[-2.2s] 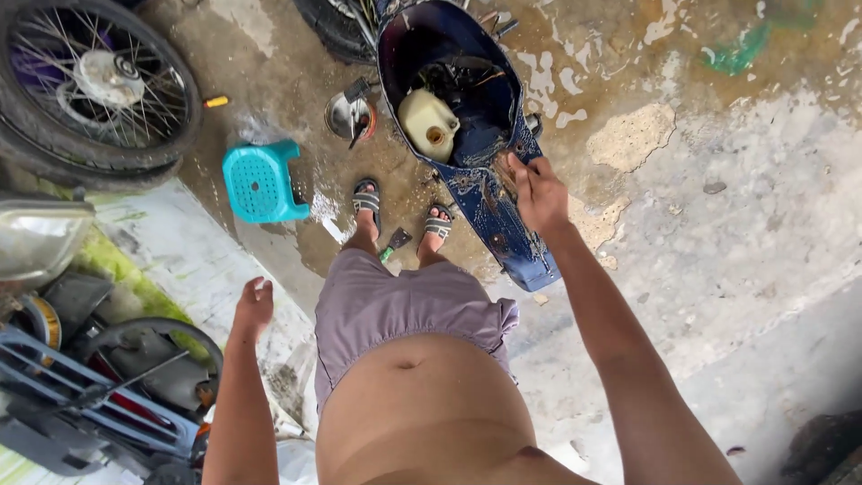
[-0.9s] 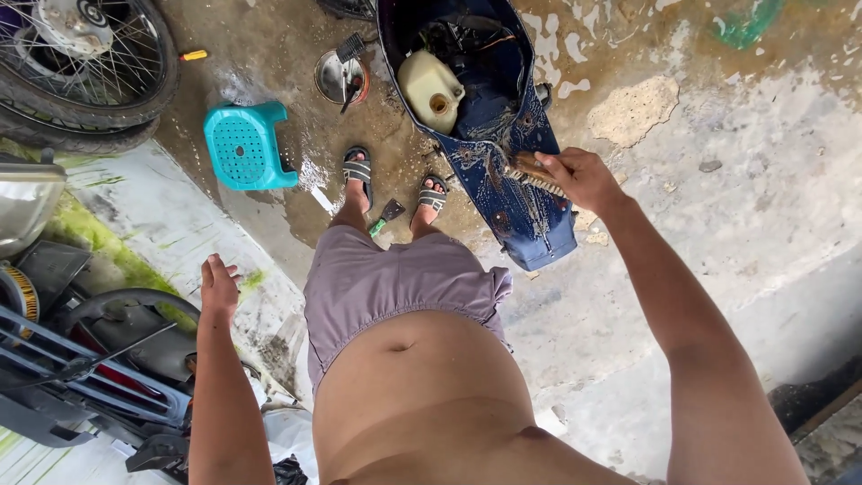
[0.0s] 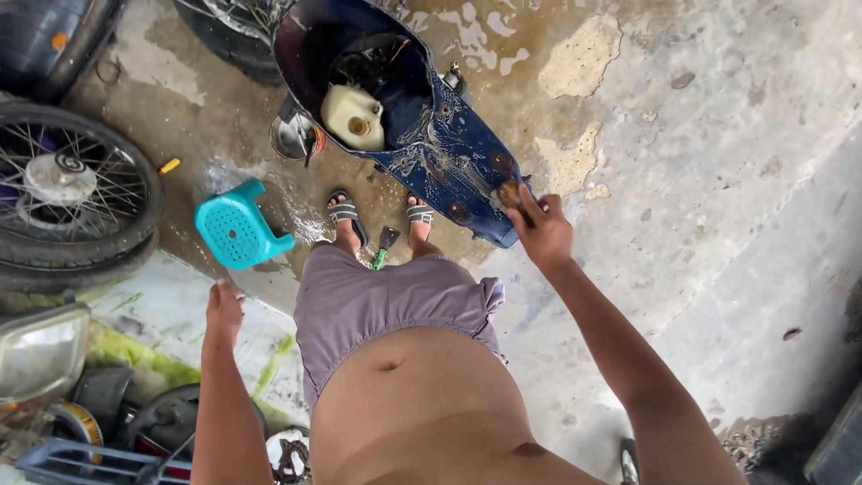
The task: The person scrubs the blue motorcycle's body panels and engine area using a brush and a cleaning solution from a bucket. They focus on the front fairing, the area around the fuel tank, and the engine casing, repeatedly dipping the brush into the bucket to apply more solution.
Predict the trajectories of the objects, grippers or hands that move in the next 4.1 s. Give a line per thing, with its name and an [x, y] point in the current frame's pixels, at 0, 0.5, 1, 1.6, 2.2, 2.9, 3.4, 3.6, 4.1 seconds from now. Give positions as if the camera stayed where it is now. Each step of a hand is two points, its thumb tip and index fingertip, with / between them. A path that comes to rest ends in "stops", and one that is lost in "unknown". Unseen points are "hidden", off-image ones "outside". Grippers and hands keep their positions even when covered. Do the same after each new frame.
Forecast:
wooden scrub brush: [519, 202] [525, 173] [527, 164] [533, 214] [506, 245] [511, 201] [517, 188] [521, 192] [506, 189]
left hand: [221, 279]/[226, 283] [282, 226]/[276, 217] [350, 205]/[342, 187] [442, 213]/[469, 174] [466, 211]/[505, 155] [472, 208]/[508, 155] [471, 210]/[508, 157] stops
right hand: [507, 211]/[521, 186] [521, 179]/[539, 166] [519, 162]/[534, 153] [524, 218]/[552, 213] [493, 248]/[520, 248] [516, 184]/[509, 183] [521, 171]/[514, 183] [529, 169]/[519, 176] [505, 172]/[504, 181]

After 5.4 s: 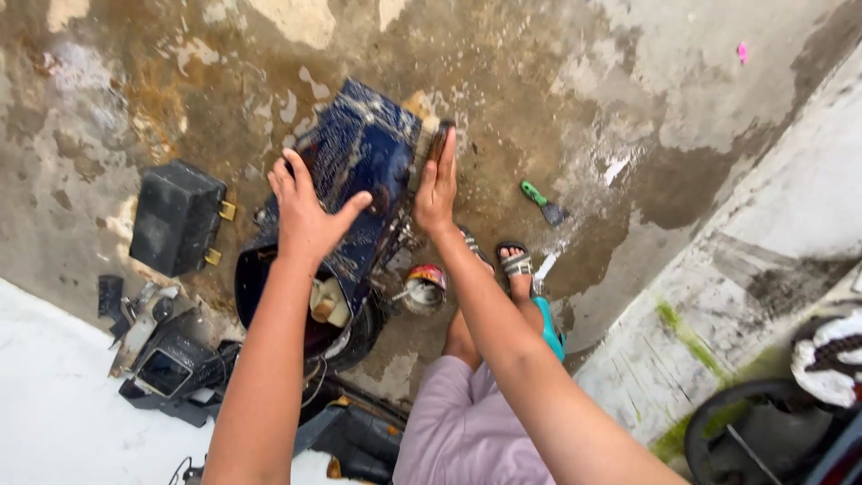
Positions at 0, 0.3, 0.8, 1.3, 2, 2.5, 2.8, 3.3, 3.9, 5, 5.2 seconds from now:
wooden scrub brush: [435, 152] [429, 164] [402, 229] [443, 277] hidden hidden hidden [410, 313] [380, 285] [392, 203] [405, 176]
left hand: [368, 195]/[284, 153] [366, 199]/[281, 156] [370, 194]/[287, 153] [361, 209]/[319, 181] [428, 324]/[430, 321] [399, 299]/[409, 304] [408, 318]/[412, 312] [382, 334]/[382, 322] [381, 345]/[379, 331] [375, 352]/[374, 338] [375, 354]/[374, 340]
right hand: [434, 163]/[453, 129] [435, 166]/[455, 135] [405, 234]/[424, 206] [447, 271]/[449, 251] [448, 330]/[454, 326] [422, 295]/[421, 289] [418, 295]/[414, 289] [410, 327]/[404, 316] [383, 287]/[381, 255] [403, 218]/[419, 172] [405, 184]/[426, 163]

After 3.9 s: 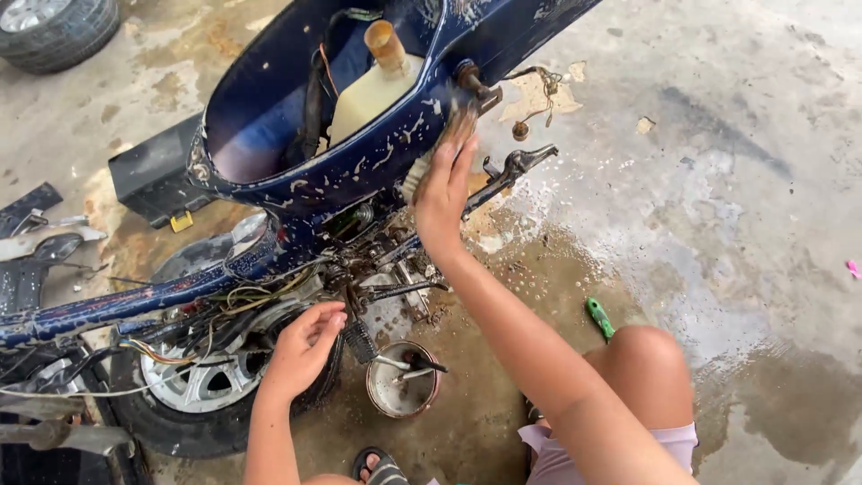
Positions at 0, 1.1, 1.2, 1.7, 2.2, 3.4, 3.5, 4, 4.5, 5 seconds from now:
wooden scrub brush: [442, 152] [530, 48] outside [540, 2] [413, 74] outside outside outside outside [402, 32]
left hand: [341, 320]/[349, 308] [322, 329]/[331, 318] [318, 334]/[328, 323] [316, 335]/[326, 323] [334, 325]/[342, 311] [339, 318]/[349, 299] [331, 321]/[340, 302] [313, 338]/[324, 319] [316, 329]/[326, 313] [318, 328]/[328, 308]
right hand: [458, 129]/[477, 101] [551, 39]/[584, 28] outside outside [400, 123]/[403, 39] outside unknown

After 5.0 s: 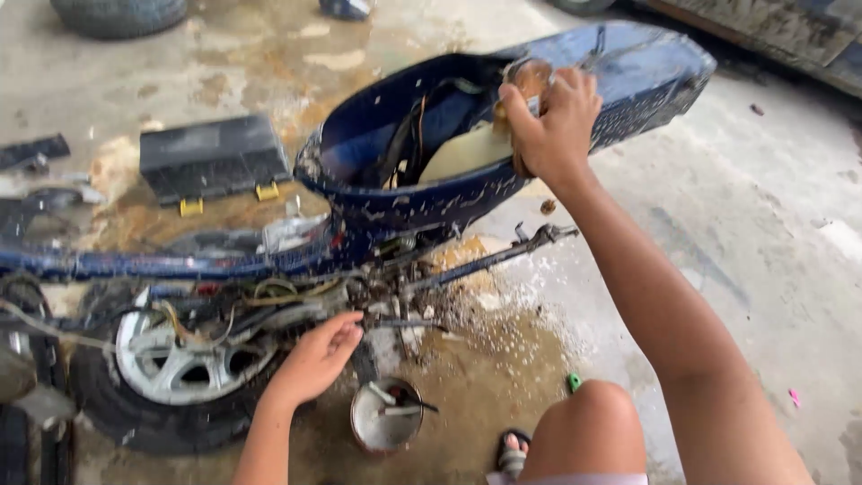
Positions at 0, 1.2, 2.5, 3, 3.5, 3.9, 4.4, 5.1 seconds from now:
wooden scrub brush: [525, 105] [491, 192] hidden hidden [485, 306] [433, 291] [422, 295] [519, 254]
left hand: [362, 329]/[365, 315] [330, 349]/[334, 327] [328, 398]/[325, 371] [349, 386]/[346, 363] [413, 378]/[409, 347] [413, 355]/[411, 332] [409, 336]/[408, 317] [407, 343]/[406, 323]
right hand: [511, 81]/[536, 106] [457, 193]/[496, 178] [387, 436]/[387, 415] [389, 430]/[395, 419] [485, 322]/[477, 303] [435, 302]/[444, 274] [426, 307]/[437, 287] [497, 262]/[517, 247]

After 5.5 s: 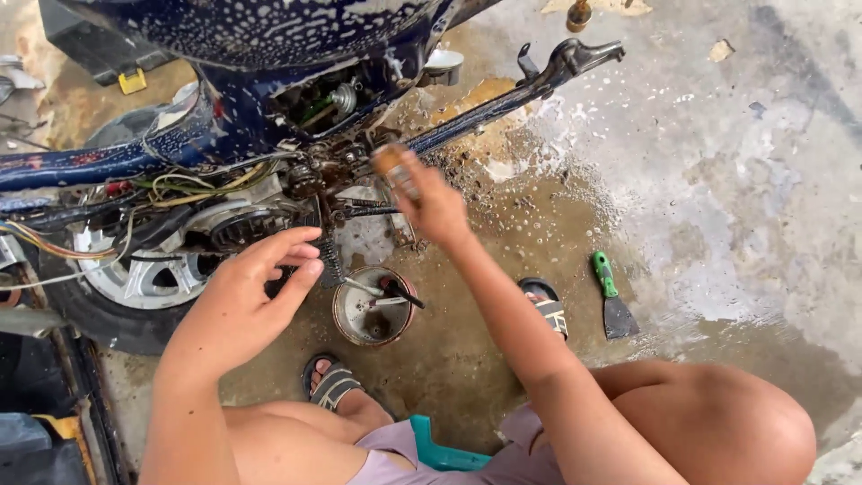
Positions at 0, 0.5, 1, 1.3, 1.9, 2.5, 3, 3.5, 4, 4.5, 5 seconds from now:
wooden scrub brush: [397, 175] [449, 152] [395, 310] [392, 313] [386, 318] [271, 192] [263, 190] [297, 180] [295, 178] [262, 194] [257, 199]
left hand: [314, 265]/[323, 232] [284, 271]/[286, 239] [155, 357]/[154, 334] [160, 426]/[152, 392] [173, 425]/[173, 396] [218, 281]/[228, 267] [185, 266]/[203, 251] [179, 272]/[197, 255] [183, 276]/[200, 261] [205, 260]/[216, 247] [192, 267]/[206, 251]
right hand: [401, 187]/[410, 152] [431, 162]/[468, 140] [400, 329]/[406, 306] [397, 310]/[400, 299] [368, 334]/[378, 311] [294, 213]/[254, 176] [281, 200]/[240, 182] [303, 193]/[264, 169] [299, 198]/[288, 159] [265, 215]/[260, 183] [259, 220]/[248, 178]

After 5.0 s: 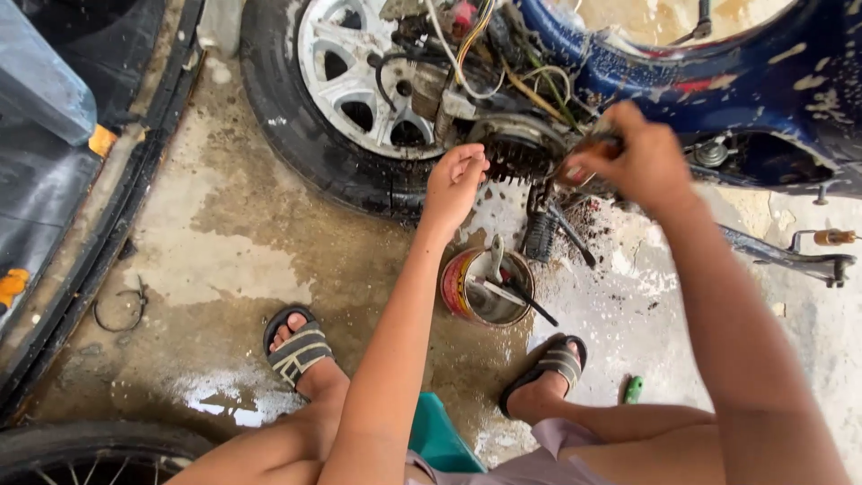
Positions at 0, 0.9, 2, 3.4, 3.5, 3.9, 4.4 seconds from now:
wooden scrub brush: [587, 159] [569, 169] [667, 135] [541, 193] [541, 192] stops
left hand: [481, 155]/[485, 148] [502, 189]/[499, 178] [530, 217]/[523, 199] [523, 198]/[517, 198] [522, 198]/[518, 200] [530, 200]/[528, 195] [535, 198]/[529, 209]
right hand: [569, 174]/[598, 139] [564, 184]/[582, 147] [645, 155]/[701, 126] [556, 203]/[565, 182] [559, 203]/[569, 185] [564, 200]/[587, 185] [557, 199]/[579, 191]

